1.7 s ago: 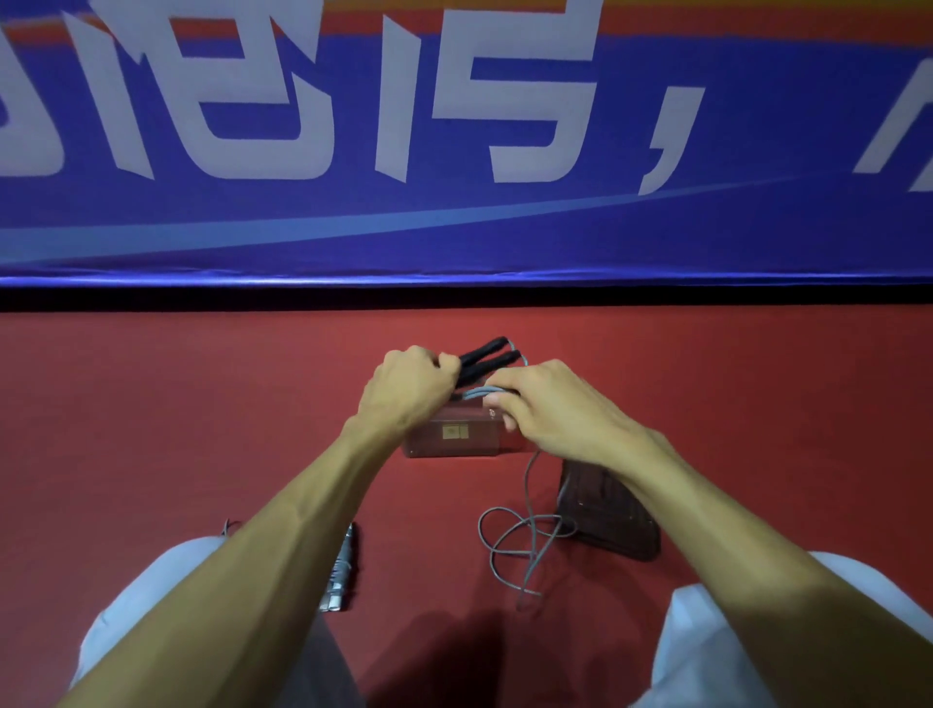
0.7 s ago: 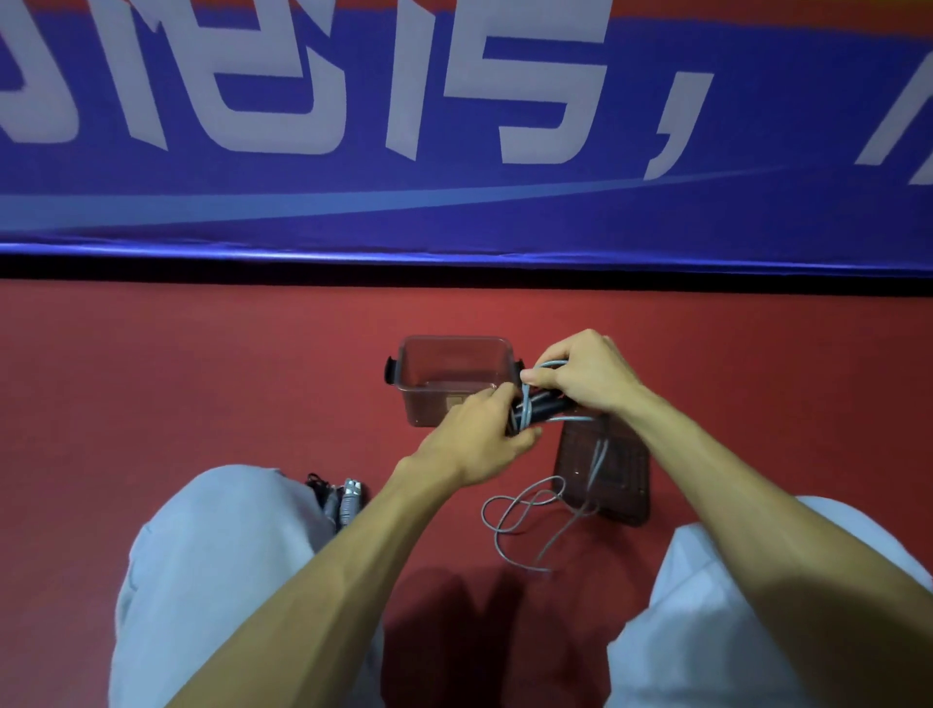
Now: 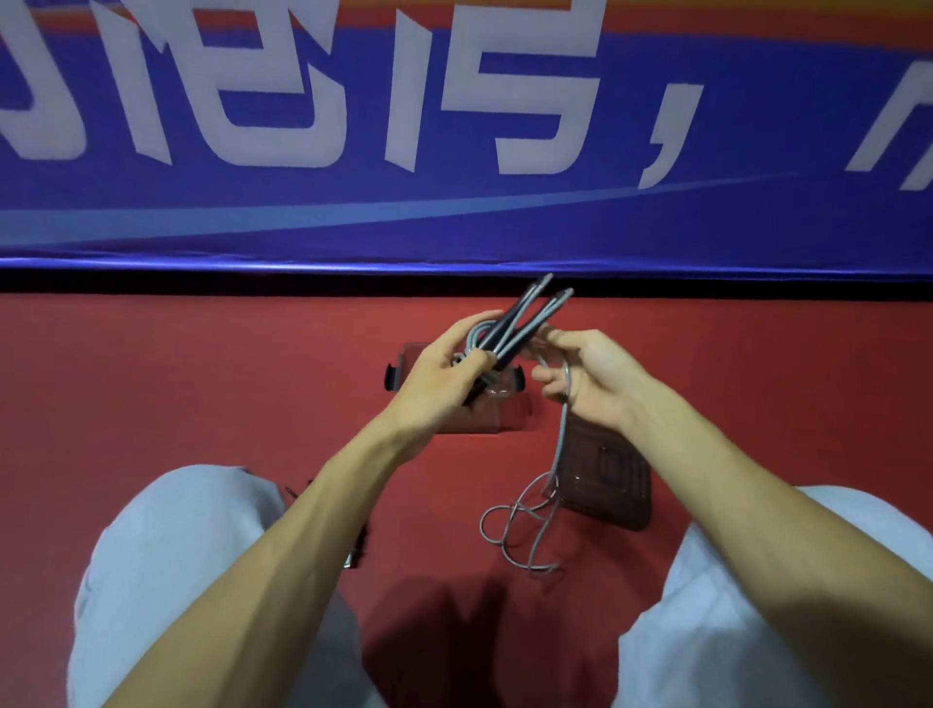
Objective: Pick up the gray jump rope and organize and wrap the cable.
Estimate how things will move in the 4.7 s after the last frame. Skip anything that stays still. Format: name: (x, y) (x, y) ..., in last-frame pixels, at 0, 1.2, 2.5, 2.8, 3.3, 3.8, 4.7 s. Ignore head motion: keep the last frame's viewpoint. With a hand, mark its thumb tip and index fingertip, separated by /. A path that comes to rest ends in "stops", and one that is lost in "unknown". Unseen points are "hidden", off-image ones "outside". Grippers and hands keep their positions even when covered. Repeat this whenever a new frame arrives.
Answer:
gray jump rope with black handles: (496, 347) (509, 429) (471, 359) (470, 400) (497, 423) (506, 379) (462, 354)
left hand: (486, 357)/(507, 318) (502, 451)/(500, 425) (485, 365)/(474, 357) (480, 424)/(469, 387) (508, 449)/(505, 424) (499, 389)/(510, 393) (476, 353)/(472, 346)
right hand: (542, 342)/(531, 335) (509, 402)/(534, 378) (518, 440)/(525, 439) (524, 415)/(527, 426) (516, 393)/(535, 379) (545, 317)/(535, 341) (518, 427)/(527, 427)

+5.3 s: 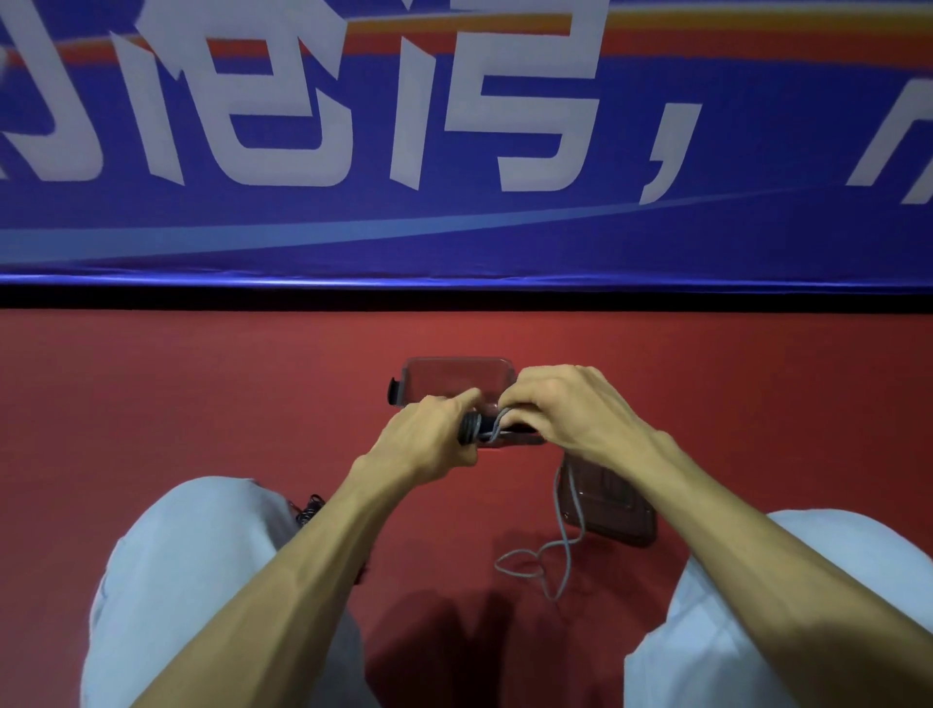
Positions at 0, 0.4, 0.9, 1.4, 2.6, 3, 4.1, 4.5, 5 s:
gray jump rope with black handles: (478, 428) (500, 429) (495, 385) (468, 381) (496, 428) (493, 388) (460, 399) (487, 428) (495, 409)
left hand: (471, 446)/(477, 413) (528, 444)/(501, 430) (496, 369)/(505, 381) (468, 356)/(476, 356) (530, 443)/(515, 411) (506, 396)/(519, 375) (476, 403)/(469, 373) (496, 442)/(507, 400) (522, 420)/(525, 393)
right hand: (498, 417)/(496, 405) (510, 406)/(538, 369) (548, 330)/(531, 346) (494, 421)/(499, 424) (508, 396)/(532, 387) (529, 355)/(530, 360) (508, 418)/(497, 411) (504, 403)/(507, 393) (510, 381)/(526, 376)

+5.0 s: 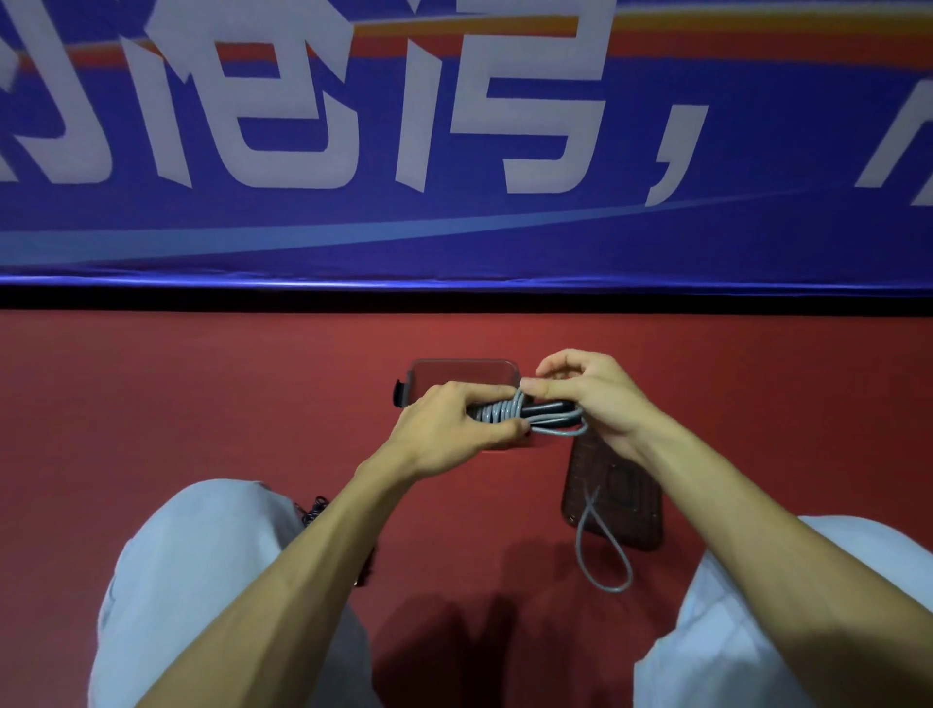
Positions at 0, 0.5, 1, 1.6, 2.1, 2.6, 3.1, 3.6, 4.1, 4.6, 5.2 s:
gray jump rope with black handles: (503, 412) (484, 393) (463, 388) (472, 405) (496, 436) (502, 430) (492, 404) (473, 394) (464, 395) (497, 458) (496, 413)
left hand: (530, 422)/(533, 395) (491, 369)/(499, 341) (485, 374)/(485, 376) (490, 413)/(475, 389) (530, 460)/(518, 411) (535, 440)/(535, 419) (504, 387)/(519, 372) (490, 365)/(502, 355) (488, 394)/(473, 367) (518, 478)/(504, 454) (528, 424)/(513, 416)
right hand: (518, 383)/(535, 379) (518, 380)/(509, 382) (520, 432)/(528, 439) (536, 417)/(523, 410) (518, 420)/(544, 392) (521, 406)/(531, 385) (539, 379)/(526, 386) (514, 409)/(501, 386) (516, 421)/(520, 425) (506, 426)/(525, 407) (550, 380)/(521, 376)

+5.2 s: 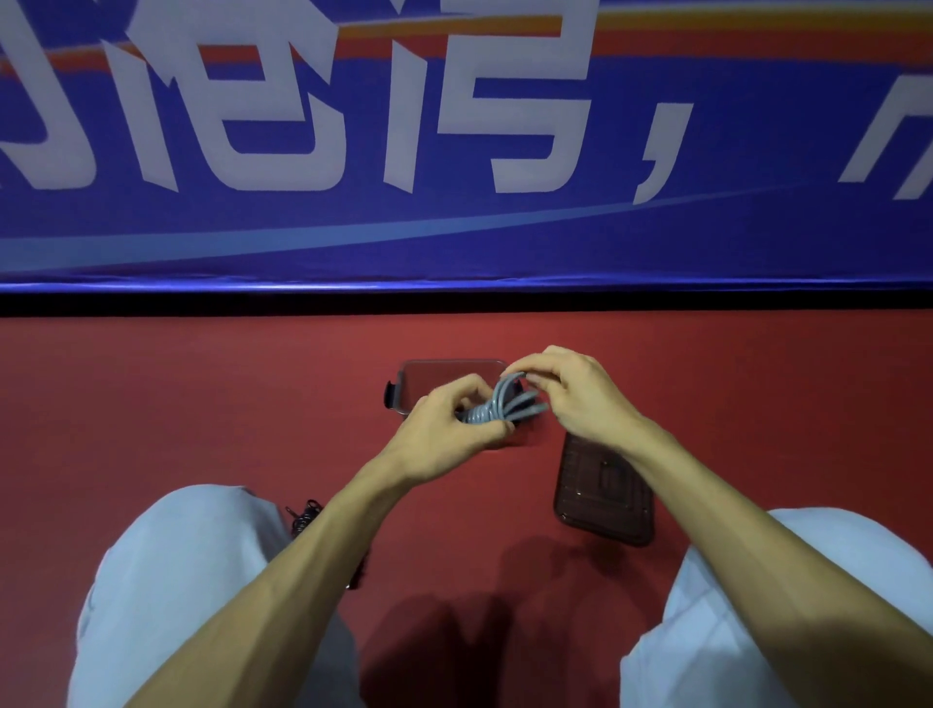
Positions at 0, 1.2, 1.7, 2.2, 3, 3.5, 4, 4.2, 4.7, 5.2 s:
gray jump rope with black handles: (481, 413) (445, 392) (475, 438) (479, 410) (455, 404) (470, 416) (483, 418) (480, 413) (479, 414) (469, 412)
left hand: (512, 423)/(497, 415) (464, 394)/(461, 363) (497, 456)/(509, 432) (509, 394)/(523, 396) (480, 350)/(495, 339) (492, 360)/(516, 362) (499, 364)/(516, 359) (492, 361)/(499, 335) (491, 365)/(498, 328) (482, 360)/(493, 326)
right hand: (535, 378)/(506, 375) (493, 407)/(507, 416) (495, 404)/(502, 400) (518, 360)/(509, 364) (521, 342)/(504, 306) (521, 348)/(511, 344) (516, 352)/(532, 335) (504, 346)/(514, 327) (497, 344)/(504, 341) (505, 354)/(492, 331)

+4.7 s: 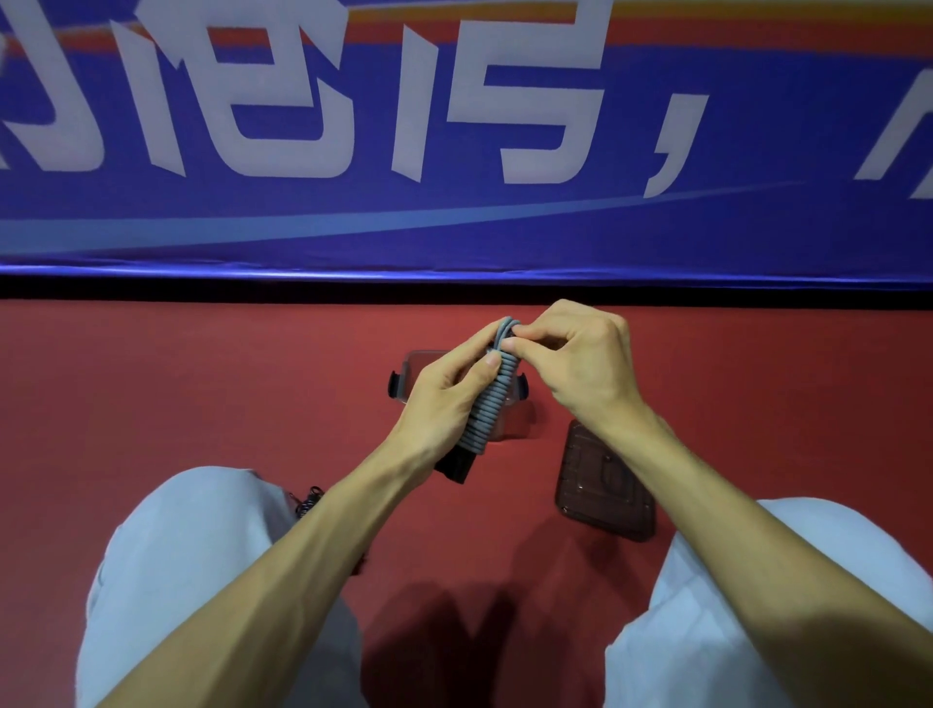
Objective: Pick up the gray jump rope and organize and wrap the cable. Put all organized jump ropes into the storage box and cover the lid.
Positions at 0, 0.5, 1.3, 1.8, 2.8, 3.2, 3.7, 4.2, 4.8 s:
gray jump rope with black handles: (484, 404) (475, 402) (486, 429) (478, 428) (470, 409) (474, 428) (463, 421) (409, 410) (396, 464)
left hand: (497, 356)/(506, 318) (489, 351)/(500, 317) (497, 376)/(508, 333) (504, 381)/(509, 341) (489, 411)/(487, 380) (491, 395)/(504, 381) (471, 405)/(489, 377) (390, 401)/(403, 383) (317, 495)/(311, 487)
right hand: (504, 335)/(511, 332) (512, 345)/(500, 321) (514, 361)/(514, 345) (513, 371)/(495, 340) (498, 403)/(504, 400) (532, 345)/(528, 354) (507, 358)/(499, 352) (414, 403)/(423, 391) (386, 469)/(404, 457)

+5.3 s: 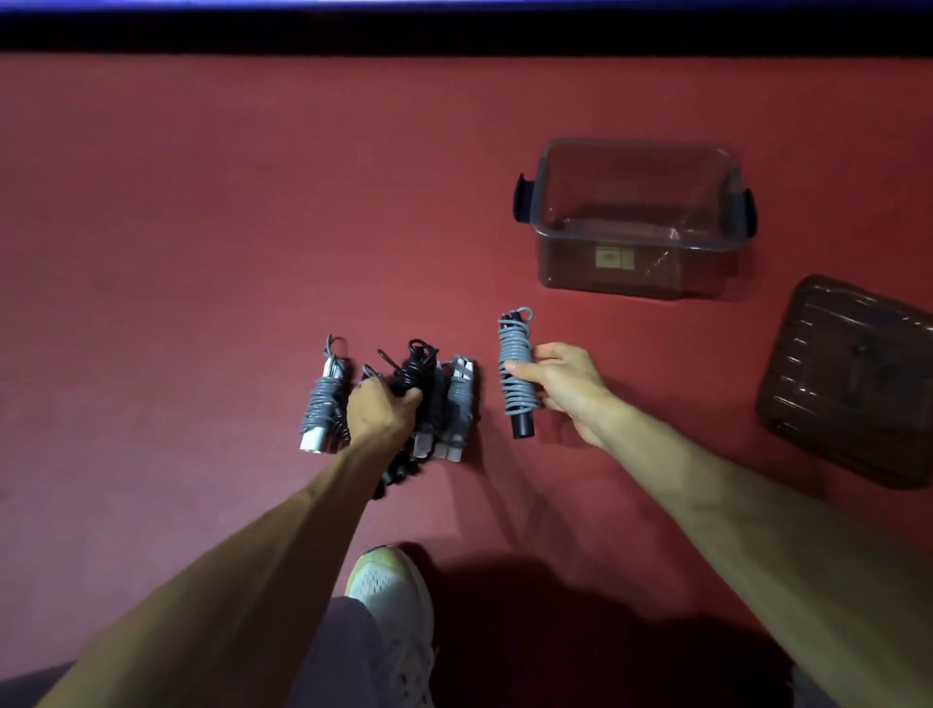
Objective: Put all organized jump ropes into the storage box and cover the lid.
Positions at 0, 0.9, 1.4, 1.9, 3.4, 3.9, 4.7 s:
gray jump rope with black handles: (516, 371) (629, 202) (608, 222) (610, 224) (608, 233) stops
black jump rope: (407, 401) (584, 191) (584, 208) (578, 231) stops
gray jump rope with black handles: hidden hidden hidden hidden (433, 290) (595, 178) (642, 224)
gray jump rope with white handles: (456, 407) (456, 407) (456, 407) (456, 407) (530, 337) (691, 198) (662, 223)
left hand: (412, 391)/(404, 400) (581, 184)/(586, 192) (586, 202)/(574, 220) (556, 178)/(577, 159) (440, 297)/(428, 288) (609, 172)/(595, 179) (615, 203)/(622, 203)
right hand: (504, 367)/(515, 355) (634, 158)/(633, 169) (628, 203)/(619, 194) (632, 199)/(620, 189) (523, 346)/(539, 325) (685, 187)/(703, 181) (688, 204)/(673, 199)

